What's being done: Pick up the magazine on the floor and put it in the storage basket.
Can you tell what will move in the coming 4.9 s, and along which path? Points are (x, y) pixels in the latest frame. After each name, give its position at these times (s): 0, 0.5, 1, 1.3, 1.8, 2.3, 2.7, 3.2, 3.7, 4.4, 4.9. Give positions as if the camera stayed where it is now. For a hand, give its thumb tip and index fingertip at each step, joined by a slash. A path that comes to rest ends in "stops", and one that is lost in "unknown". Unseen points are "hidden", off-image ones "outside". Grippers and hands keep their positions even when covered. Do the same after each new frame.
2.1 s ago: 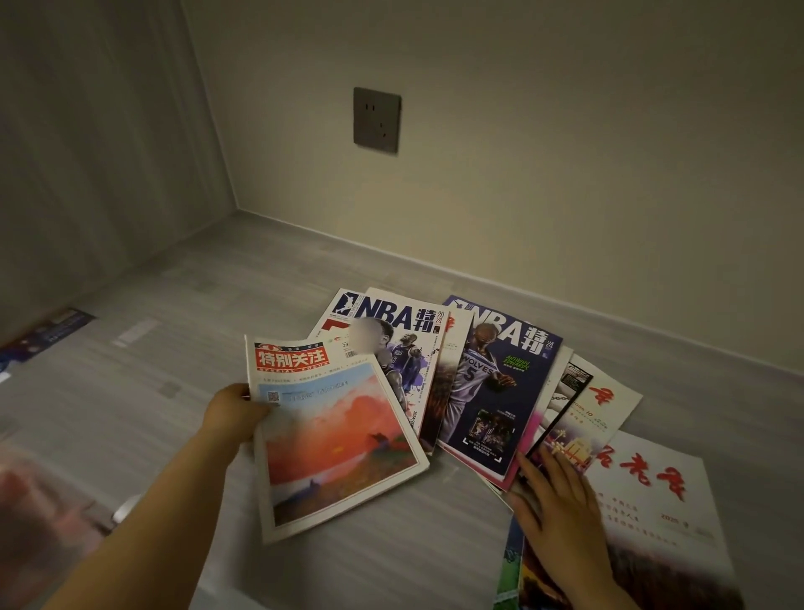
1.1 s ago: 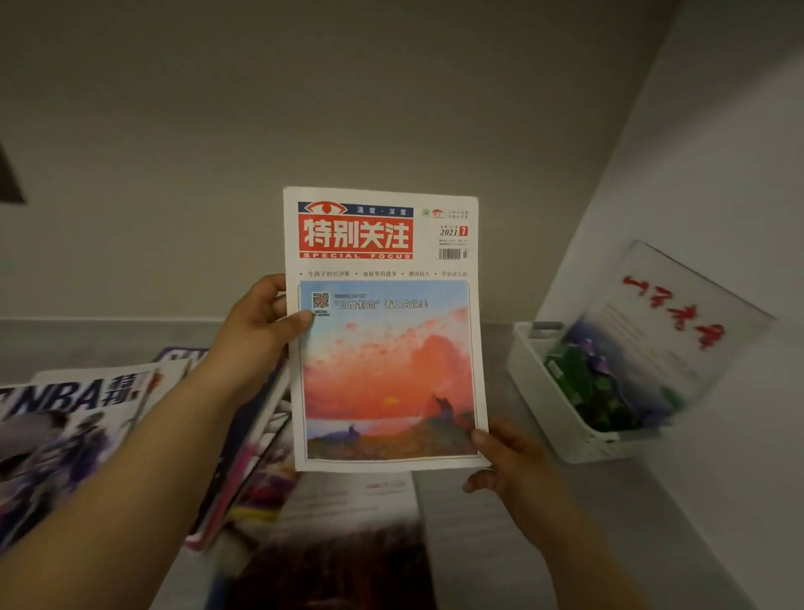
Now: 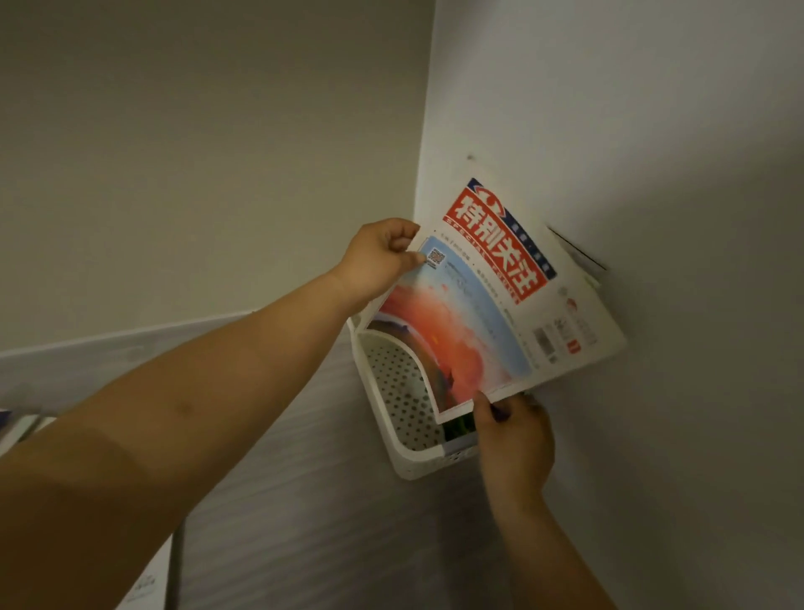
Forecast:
sunset cover magazine with red title box: (475, 302) (464, 333) (479, 327) (474, 325) (490, 320) stops
white NBA magazine with big 3: outside outside outside outside outside outside outside outside outside outside (164, 320)
left hand: (422, 256)/(426, 243) (409, 280)/(416, 274) (451, 279)/(463, 270) (437, 268)/(445, 259) (390, 286)/(392, 268) outside outside outside outside unknown
right hand: (473, 390)/(478, 396) (480, 394)/(484, 393) (499, 397)/(507, 389) (494, 384)/(493, 380) (501, 407)/(503, 391) (182, 531)/(174, 508) outside outside outside outside (196, 512)/(149, 506)

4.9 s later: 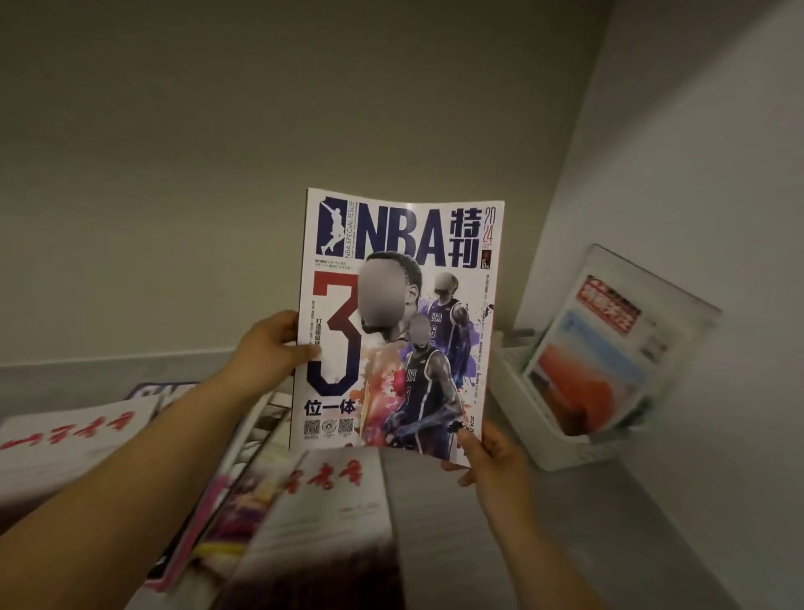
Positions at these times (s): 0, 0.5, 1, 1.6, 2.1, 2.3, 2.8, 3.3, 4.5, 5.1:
white NBA magazine with big 3: (397, 327) (555, 292) (584, 309) (568, 359) (582, 359) stops
forest cover magazine with red calligraphy: (60, 459) (60, 459) (60, 459) (60, 459) (60, 459) (60, 459) (60, 459) (60, 459) outside outside
left hand: (317, 346)/(320, 320) (501, 306)/(499, 281) (536, 309)/(533, 294) (520, 337)/(520, 327) (551, 329)/(554, 308) (552, 323)/(553, 307) (494, 334)/(497, 328) (136, 533)/(151, 518) outside outside
right hand: (457, 433)/(453, 414) (595, 397)/(595, 377) (589, 402)/(598, 389) (596, 412)/(608, 412) (612, 402)/(608, 412) (617, 398)/(618, 407) (621, 400)/(631, 392) (335, 446)/(335, 425) outside/(120, 551) (110, 484)/(128, 465)

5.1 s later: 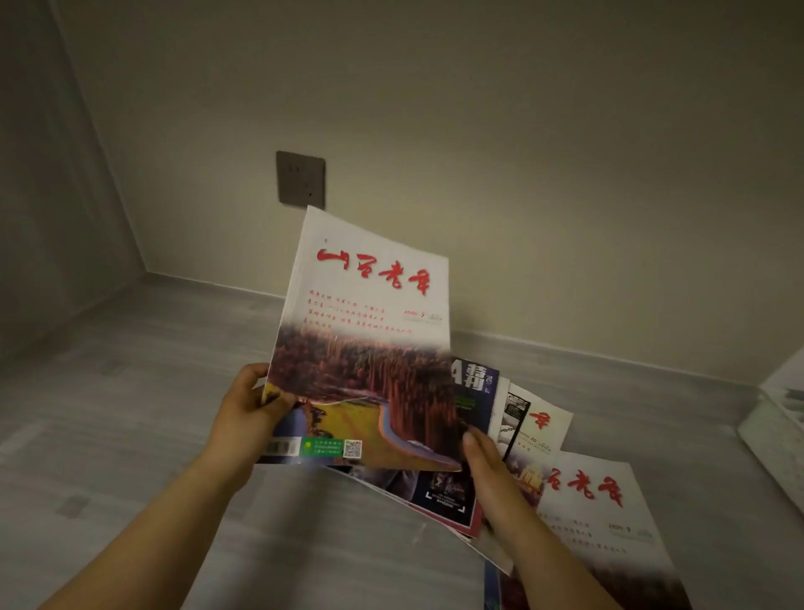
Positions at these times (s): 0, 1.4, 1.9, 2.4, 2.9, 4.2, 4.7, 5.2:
forest cover magazine with red calligraphy: (367, 346) outside outside outside outside outside stops
dark blue NBA magazine: (465, 421) hidden hidden hidden hidden (425, 429) stops
left hand: (293, 386)/(285, 366) outside outside outside outside (376, 451)/(357, 434) (357, 439)/(344, 412) (381, 440)/(352, 429)
right hand: (457, 433)/(450, 419) outside outside outside outside (516, 567)/(516, 522) (524, 540)/(526, 547) (514, 553)/(519, 501)

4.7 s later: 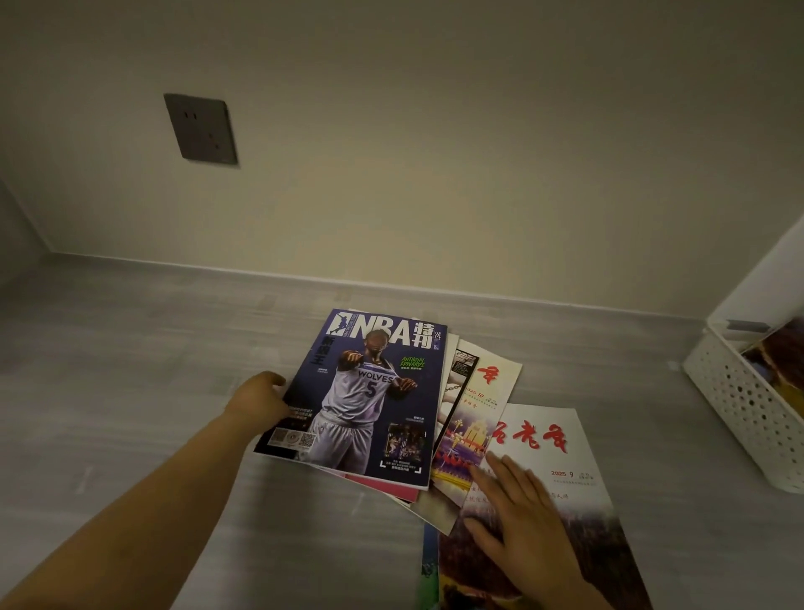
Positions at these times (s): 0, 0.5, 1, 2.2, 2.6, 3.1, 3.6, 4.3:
dark blue NBA magazine: (364, 396) (369, 394) (381, 398) (765, 290) outside outside (783, 370) (801, 368)
left hand: (292, 414)/(280, 387) (319, 413)/(291, 404) (312, 412)/(318, 397) (706, 288)/(723, 260) outside outside (777, 316)/(782, 305) outside
right hand: (463, 499)/(471, 504) (455, 512)/(463, 460) (460, 508)/(469, 453) outside outside outside outside outside

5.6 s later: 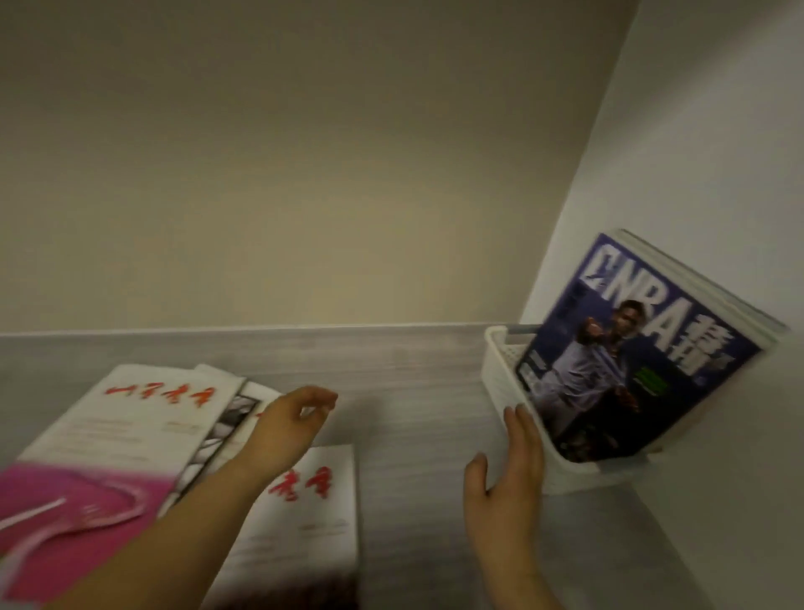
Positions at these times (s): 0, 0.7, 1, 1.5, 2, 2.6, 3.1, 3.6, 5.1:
pink and white magazine with red calligraphy: (107, 465) outside outside outside outside (454, 317) (646, 272) (601, 323) (607, 362)
left hand: (323, 405)/(336, 398) outside outside outside (6, 451)/outside (356, 319)/(362, 293) (532, 274)/(539, 250) (537, 305)/(544, 286) (537, 335)/(549, 316)
right hand: (475, 450)/(499, 406) outside/(174, 591) outside/(178, 526) (141, 583)/(184, 513) (212, 492)/(210, 466) (488, 439)/(486, 416) (664, 392)/(672, 372) (623, 420)/(621, 400) (672, 459)/(667, 428)

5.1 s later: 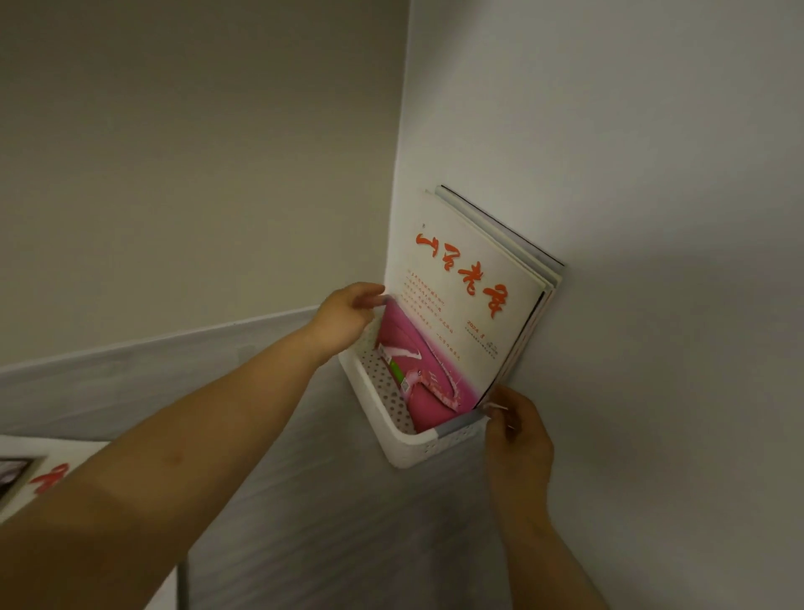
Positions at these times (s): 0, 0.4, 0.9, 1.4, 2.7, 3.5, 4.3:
black-bordered magazine with girl illustration: hidden hidden outside outside (367, 294) (425, 320) (429, 324)
left hand: (367, 310)/(381, 286) outside/(36, 522) outside outside (310, 229)/(313, 196) (379, 279)/(384, 259) (373, 305)/(377, 278)
right hand: (496, 408)/(489, 380) (254, 492)/(239, 471) outside outside (426, 399)/(414, 384) (458, 378)/(461, 356) (458, 404)/(465, 370)

